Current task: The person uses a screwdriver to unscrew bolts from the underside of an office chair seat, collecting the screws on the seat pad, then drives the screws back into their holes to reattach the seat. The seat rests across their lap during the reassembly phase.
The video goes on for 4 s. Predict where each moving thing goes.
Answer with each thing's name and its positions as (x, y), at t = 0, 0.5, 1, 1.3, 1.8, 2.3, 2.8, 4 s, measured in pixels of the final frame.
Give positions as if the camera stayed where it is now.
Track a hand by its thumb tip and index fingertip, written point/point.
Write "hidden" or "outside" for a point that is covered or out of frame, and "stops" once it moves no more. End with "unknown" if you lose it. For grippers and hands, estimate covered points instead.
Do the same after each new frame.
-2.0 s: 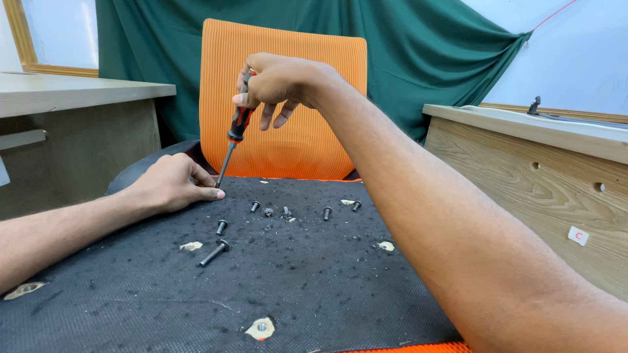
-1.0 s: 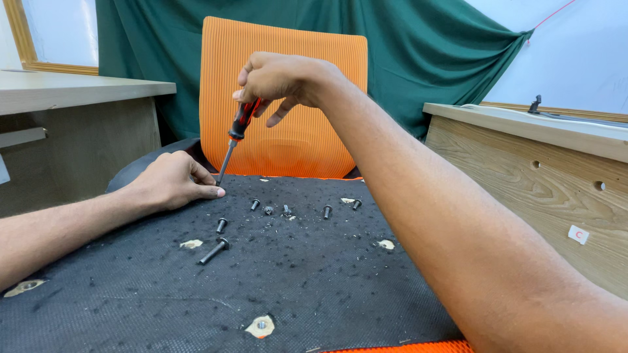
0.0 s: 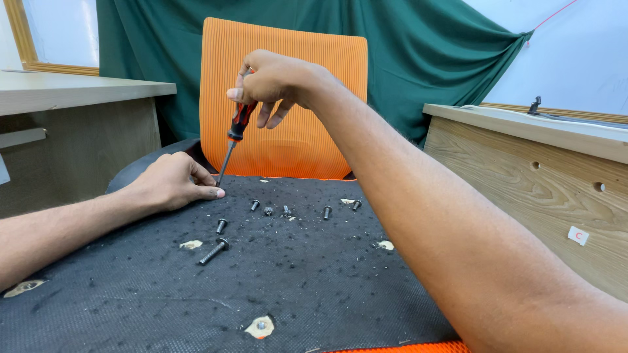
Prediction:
right hand: (229, 91)/(244, 92) (231, 89)/(261, 104) (239, 85)/(274, 104) (232, 94)/(245, 93) (230, 93)/(265, 104) (227, 98)/(247, 97) (235, 95)/(248, 90) (227, 94)/(248, 85)

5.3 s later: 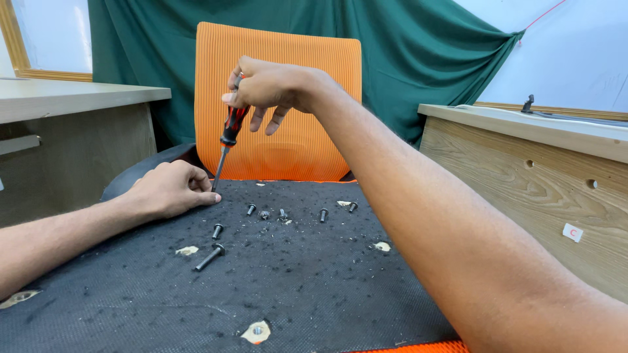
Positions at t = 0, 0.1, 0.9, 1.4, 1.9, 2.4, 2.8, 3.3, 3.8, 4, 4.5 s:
left hand: (217, 202)/(203, 200) (217, 202)/(204, 200) (217, 202)/(204, 200) (218, 201)/(204, 200) (217, 201)/(203, 201) (217, 202)/(204, 200) (217, 201)/(205, 199) (205, 197)/(202, 197) (205, 170)/(201, 176) (230, 178)/(225, 172) (220, 168)/(227, 166)
right hand: (222, 98)/(234, 88) (222, 100)/(233, 91) (223, 97)/(252, 105) (218, 94)/(236, 93) (228, 101)/(235, 110) (225, 97)/(247, 100) (223, 91)/(253, 102) (229, 105)/(246, 95) (226, 102)/(236, 88) (218, 98)/(238, 100) (223, 95)/(222, 76)

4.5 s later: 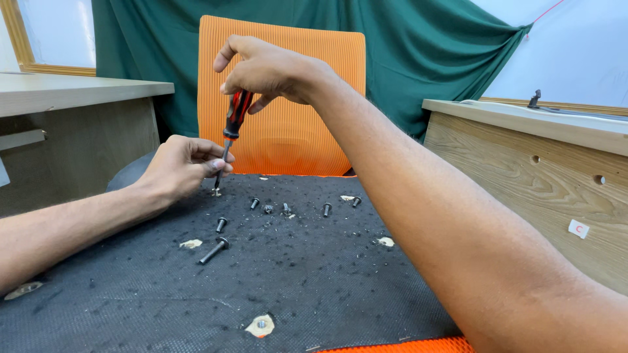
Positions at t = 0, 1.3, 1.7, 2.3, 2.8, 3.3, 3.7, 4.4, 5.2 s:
left hand: (222, 162)/(228, 160) (216, 195)/(209, 193) stops
right hand: (224, 88)/(223, 69) (216, 92)/(226, 78) (221, 89)/(236, 85) (214, 90)/(233, 76) (227, 94)/(233, 82) (225, 94)/(249, 103) (225, 94)/(246, 101) (220, 95)/(227, 82) (222, 98)/(229, 89)

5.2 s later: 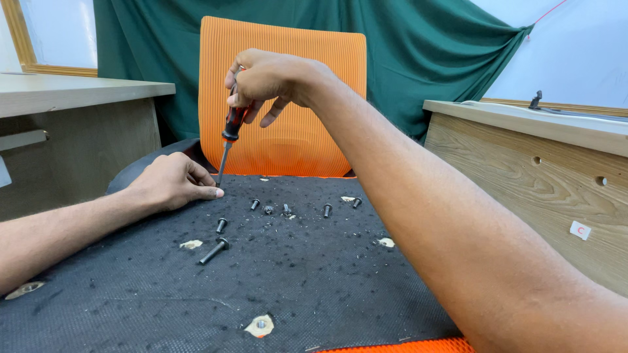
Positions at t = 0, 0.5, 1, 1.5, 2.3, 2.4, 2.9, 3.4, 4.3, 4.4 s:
right hand: (223, 98)/(230, 90) (231, 93)/(257, 104) (226, 85)/(257, 97) (219, 100)/(237, 91) (225, 100)/(233, 86) (228, 97)/(243, 94) (227, 93)/(253, 94) (223, 98)/(242, 86) (229, 100)/(244, 93) (229, 97)/(258, 105)

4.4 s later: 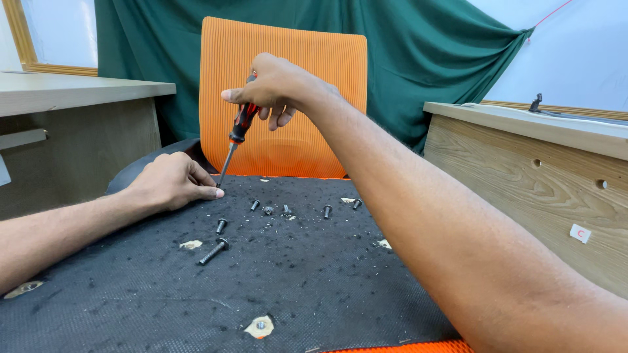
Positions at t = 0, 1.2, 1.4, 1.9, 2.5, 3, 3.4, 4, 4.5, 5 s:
right hand: (230, 97)/(259, 105) (228, 91)/(260, 108) (221, 101)/(235, 105) (223, 92)/(236, 98) (228, 99)/(254, 100) (228, 97)/(232, 89) (232, 100)/(238, 95) (234, 94)/(256, 99) (232, 96)/(258, 100) (230, 103)/(246, 90)

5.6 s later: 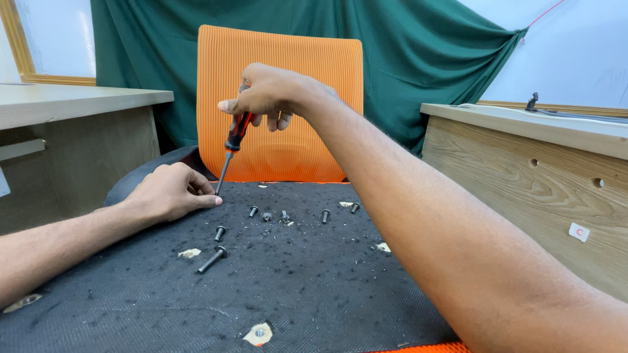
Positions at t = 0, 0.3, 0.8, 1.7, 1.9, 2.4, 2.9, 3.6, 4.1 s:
right hand: (224, 109)/(252, 115) (221, 107)/(236, 101) (227, 105)/(255, 118) (231, 101)/(261, 109) (225, 110)/(236, 115) (225, 109)/(241, 105) (227, 109)/(254, 101) (214, 106)/(219, 92) (217, 104)/(230, 88)

